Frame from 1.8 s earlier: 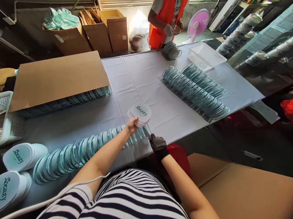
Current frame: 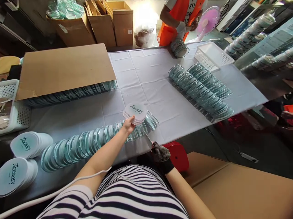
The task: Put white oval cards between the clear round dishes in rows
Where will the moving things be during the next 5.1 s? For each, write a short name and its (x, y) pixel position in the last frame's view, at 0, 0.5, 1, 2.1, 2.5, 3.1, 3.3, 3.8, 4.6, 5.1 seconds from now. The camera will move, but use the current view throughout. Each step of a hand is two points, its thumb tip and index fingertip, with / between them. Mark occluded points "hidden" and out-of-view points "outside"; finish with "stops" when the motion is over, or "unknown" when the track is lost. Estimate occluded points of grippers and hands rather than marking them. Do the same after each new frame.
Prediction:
stack of white oval cards: (136, 113) (136, 112) (136, 113) (125, 115) (124, 116) (125, 116) (125, 115) (125, 115) (118, 121) (115, 118)
white oval card: (148, 139) (144, 127) hidden hidden hidden hidden hidden hidden hidden hidden
white oval card: hidden hidden hidden (149, 125) (137, 132) hidden hidden hidden hidden hidden
white oval card: hidden hidden hidden hidden hidden hidden hidden hidden (122, 120) (135, 143)
left hand: (134, 115)/(133, 113) (135, 116)/(135, 114) (135, 116)/(135, 113) (126, 120)/(125, 117) (125, 119)/(124, 115) (125, 119)/(125, 116) (125, 119)/(125, 116) (124, 119)/(124, 116) (122, 125)/(122, 121) (114, 122)/(115, 119)
right hand: (151, 145)/(149, 142) (145, 133)/(145, 134) (141, 132)/(139, 132) (150, 133)/(150, 130) (138, 141)/(139, 138) (138, 137)/(138, 138) (138, 138)/(137, 138) (140, 128)/(139, 126) (128, 124)/(127, 119) (139, 151)/(138, 149)

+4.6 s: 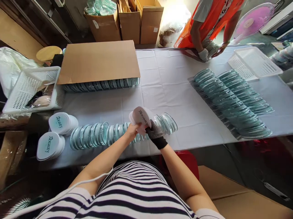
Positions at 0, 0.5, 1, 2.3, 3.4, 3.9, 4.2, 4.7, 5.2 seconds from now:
stack of white oval cards: (138, 119) (134, 115) (136, 116) (130, 117) (125, 116) (125, 117) (123, 117) (122, 119) (120, 120)
white oval card: (142, 118) (151, 143) (146, 135) hidden hidden hidden hidden hidden hidden
white oval card: hidden hidden hidden (152, 118) (136, 134) hidden hidden hidden hidden
left hand: (142, 123)/(141, 118) (134, 118)/(134, 115) (134, 119)/(135, 116) (130, 121)/(130, 118) (125, 119)/(125, 116) (124, 120)/(124, 117) (122, 121)/(122, 117) (122, 124)/(121, 118) (120, 124)/(119, 118)
right hand: (148, 123)/(147, 118) (154, 152)/(152, 149) (148, 141)/(149, 141) (152, 127)/(153, 126) (137, 145)/(139, 142) (135, 138)/(136, 137) (132, 142)/(131, 139) (151, 135)/(150, 131) (148, 138)/(148, 135)

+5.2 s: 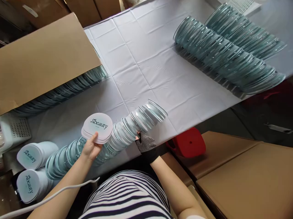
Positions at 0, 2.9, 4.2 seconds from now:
stack of white oval cards: (98, 128) (102, 123) (82, 138)
left hand: (98, 133)/(96, 126) (102, 128)/(101, 123) (85, 140)/(85, 135)

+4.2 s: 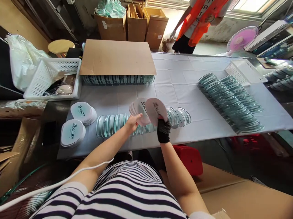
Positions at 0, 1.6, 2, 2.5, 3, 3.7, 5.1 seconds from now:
stack of white oval cards: (139, 111) (138, 109) (133, 113) (131, 114) (130, 107) (130, 108) (123, 112)
white oval card: hidden hidden (137, 112) (136, 113) (144, 140) (136, 125) hidden
left hand: (142, 113)/(141, 111) (138, 112)/(137, 109) (135, 117)/(134, 113) (134, 118)/(133, 115) (129, 109)/(128, 106) (128, 110)/(129, 108) (126, 113)/(126, 110)
right hand: (158, 118)/(157, 118) (149, 114)/(151, 110) (140, 119)/(145, 110) (139, 119)/(139, 116) (147, 143)/(146, 141) (137, 131)/(136, 131) (135, 116)/(135, 115)

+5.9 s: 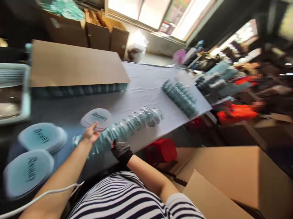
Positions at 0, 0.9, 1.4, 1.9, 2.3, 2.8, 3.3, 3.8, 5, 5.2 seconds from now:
stack of white oval cards: (97, 119) (102, 120) (92, 125) (87, 123) (86, 123) (87, 124) (87, 129) (76, 127) (74, 128) (68, 131)
white oval card: hidden hidden (112, 119) (102, 143) (104, 139) hidden hidden hidden hidden hidden
white oval card: hidden hidden hidden hidden hidden hidden (96, 125) (106, 158) (90, 147) hidden
left hand: (99, 123)/(99, 121) (103, 122)/(101, 119) (97, 125)/(95, 122) (89, 124)/(87, 122) (90, 125)/(88, 123) (91, 125)/(89, 124) (95, 128)/(93, 125) (80, 127)/(77, 125) (75, 129)/(74, 127) (73, 130)/(74, 128)

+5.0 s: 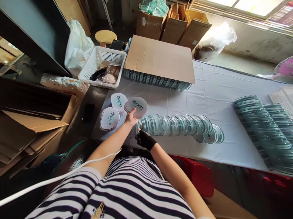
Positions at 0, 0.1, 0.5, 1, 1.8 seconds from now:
stack of white oval cards: (136, 107) (132, 107) (135, 107) (104, 116) (115, 120)
row of clear round dishes: (179, 126) (179, 126) (179, 126) (179, 126) (188, 129)
left hand: (135, 108)/(134, 106) (133, 108)/(133, 107) (135, 108)/(134, 106) (106, 118)/(94, 112) (151, 125)/(146, 113)

